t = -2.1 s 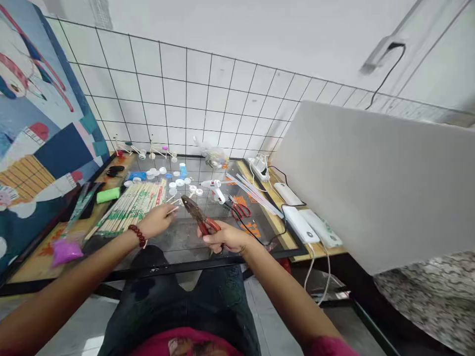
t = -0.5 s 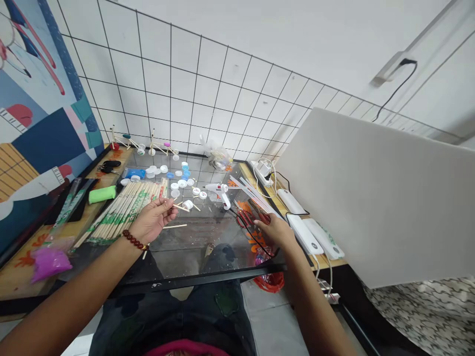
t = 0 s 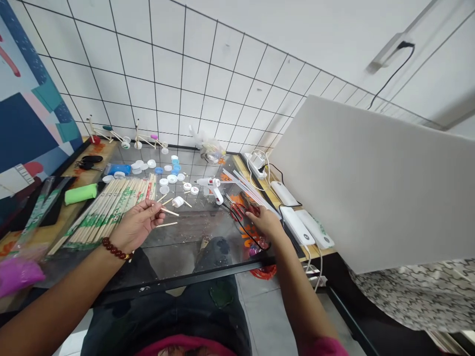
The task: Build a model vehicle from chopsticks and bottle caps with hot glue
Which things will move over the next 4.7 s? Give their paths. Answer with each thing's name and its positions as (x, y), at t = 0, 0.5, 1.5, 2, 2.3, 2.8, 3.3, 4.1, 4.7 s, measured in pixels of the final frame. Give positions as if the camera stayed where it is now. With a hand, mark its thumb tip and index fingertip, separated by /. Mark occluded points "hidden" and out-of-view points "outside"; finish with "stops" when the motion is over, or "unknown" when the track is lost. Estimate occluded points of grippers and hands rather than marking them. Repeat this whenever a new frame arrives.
red-handled pliers: (251, 207) (254, 208) (258, 219) stops
short cut chopstick piece: (169, 212) (175, 218) (182, 217) (180, 214) (176, 217) (181, 213) (185, 221) stops
left hand: (164, 205)/(158, 207) (173, 211)/(165, 213) (175, 223)/(172, 223) (171, 218)/(174, 221) (169, 217)/(171, 222) (171, 217)/(169, 221) (171, 217)/(168, 221) (137, 200)/(134, 201) (177, 183)/(177, 181)
right hand: (247, 211)/(256, 210) (254, 216)/(262, 215) (188, 219)/(184, 215) (187, 216)/(187, 215) (181, 221)/(182, 221) (187, 212)/(187, 213) (195, 212)/(186, 213) (192, 219)/(190, 220) (189, 220)/(189, 220)

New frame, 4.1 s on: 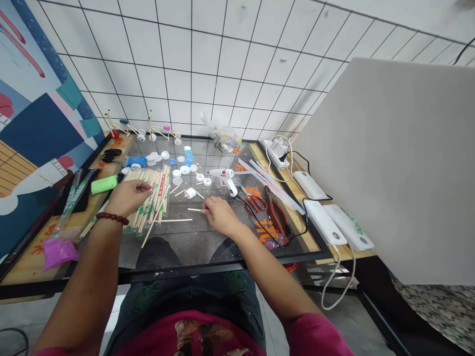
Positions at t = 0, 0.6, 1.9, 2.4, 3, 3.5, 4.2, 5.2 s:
white hot glue gun: (225, 177) (225, 177) (224, 174) (226, 172) (214, 185) (234, 174) (241, 169) (215, 182)
white bottle cap wheel: (200, 178) (200, 178) (200, 176) (195, 166) (179, 177) (174, 190) (175, 202) (177, 176)
left hand: (151, 191)/(148, 192) (190, 174)/(189, 172) (201, 181)/(197, 177) (196, 168)/(189, 165) (176, 177)/(180, 177) (177, 195)/(175, 189) (201, 212)/(199, 218) (179, 184)/(175, 173)
right hand: (204, 210)/(203, 211) (201, 211)/(201, 211) (222, 185)/(228, 181) (228, 182)/(229, 182) (214, 193)/(210, 188) (233, 181)/(226, 184) (239, 176)/(231, 181) (216, 189)/(211, 187)

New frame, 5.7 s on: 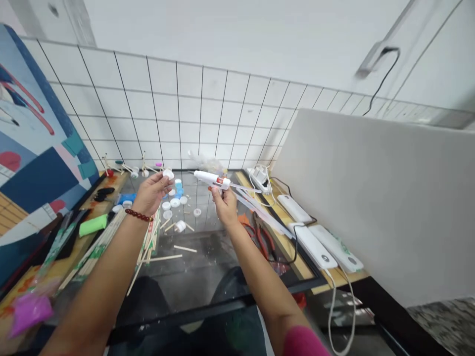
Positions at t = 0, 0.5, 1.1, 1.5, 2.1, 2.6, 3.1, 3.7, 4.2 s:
white hot glue gun: (214, 181) (201, 174) (196, 177) (196, 178) (203, 173) (196, 178) (195, 178) (195, 180) (207, 174)
white bottle cap wheel: (168, 175) (169, 176) (171, 177) (172, 178) (165, 177) (169, 177) (170, 178) (171, 183) (162, 183)
left hand: (172, 175)/(168, 174) (170, 180)/(170, 172) (173, 182)/(173, 173) (172, 179)/(174, 179) (171, 182)/(166, 175) (173, 181)/(170, 175) (174, 183)/(171, 176) (176, 187)/(175, 180) (169, 186)/(166, 178)
right hand: (213, 185)/(210, 186) (201, 182)/(198, 181) (197, 184)/(195, 181) (197, 185)/(194, 179) (203, 179)/(200, 177) (197, 184)/(196, 183) (196, 185)/(196, 183) (196, 186)/(201, 190) (209, 180)/(209, 179)

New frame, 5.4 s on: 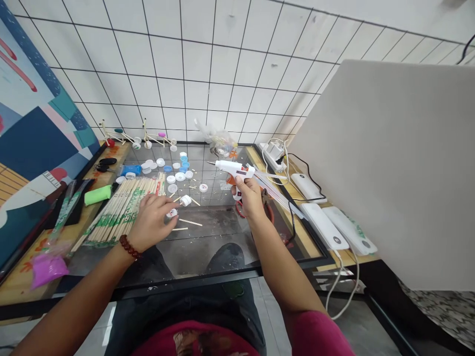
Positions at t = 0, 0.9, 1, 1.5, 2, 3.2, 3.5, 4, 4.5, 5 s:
short cut chopstick piece: (191, 222) (175, 196) (167, 194) (163, 189) (169, 197) (174, 199) (174, 199) (174, 199) (176, 197) (175, 194)
white hot glue gun: (237, 171) (229, 174) (225, 175) (207, 191) (212, 187) (212, 185) stops
left hand: (176, 213)/(179, 208) (179, 193)/(174, 192) (171, 188)/(165, 187) (168, 187)/(161, 186) (177, 192)/(173, 189) (184, 196)/(178, 194) stops
right hand: (235, 175)/(231, 178) (229, 179)/(226, 182) (225, 181)/(222, 186) (209, 197)/(206, 195) (212, 194)/(209, 194) (213, 193)/(211, 194) (212, 192)/(212, 197) (213, 192)/(211, 192) stops

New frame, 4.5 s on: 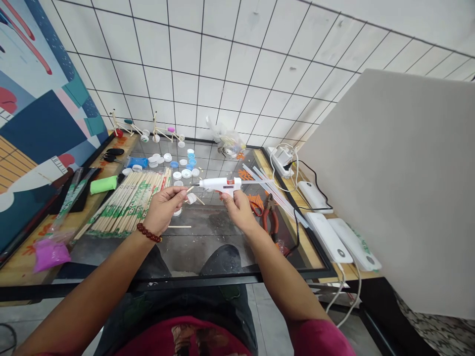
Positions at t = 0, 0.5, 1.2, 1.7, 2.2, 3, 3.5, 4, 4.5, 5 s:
white hot glue gun: (223, 185) (223, 185) (224, 185) (223, 185) (223, 185) (223, 185) (225, 183) (227, 182) (229, 181) (239, 180)

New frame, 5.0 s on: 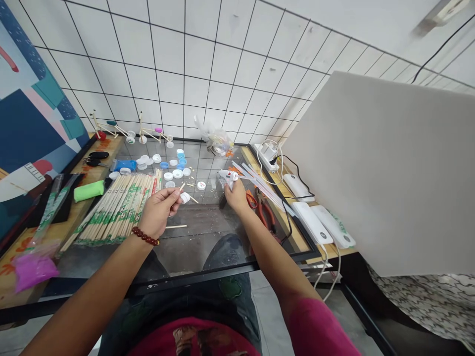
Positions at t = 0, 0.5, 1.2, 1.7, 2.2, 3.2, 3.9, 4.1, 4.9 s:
short cut chopstick piece: (180, 190) (180, 191) (184, 195) (190, 199) (204, 192) (194, 195) (192, 199) stops
white bottle cap wheel: (172, 212) (172, 212) (172, 212) (172, 212) (172, 212) (178, 190) (183, 197) (185, 197) (187, 198)
left hand: (185, 191)/(181, 195) (185, 191)/(183, 193) (189, 196)/(185, 195) (194, 201)/(187, 200) (172, 187)/(168, 183) (177, 192)/(177, 187) (181, 197)/(185, 192) stops
right hand: (225, 186)/(227, 179) (230, 193)/(235, 185) (193, 199)/(191, 198) (185, 208)/(187, 209) (201, 196)/(199, 197) (201, 198)/(197, 197) (199, 202)/(193, 200) stops

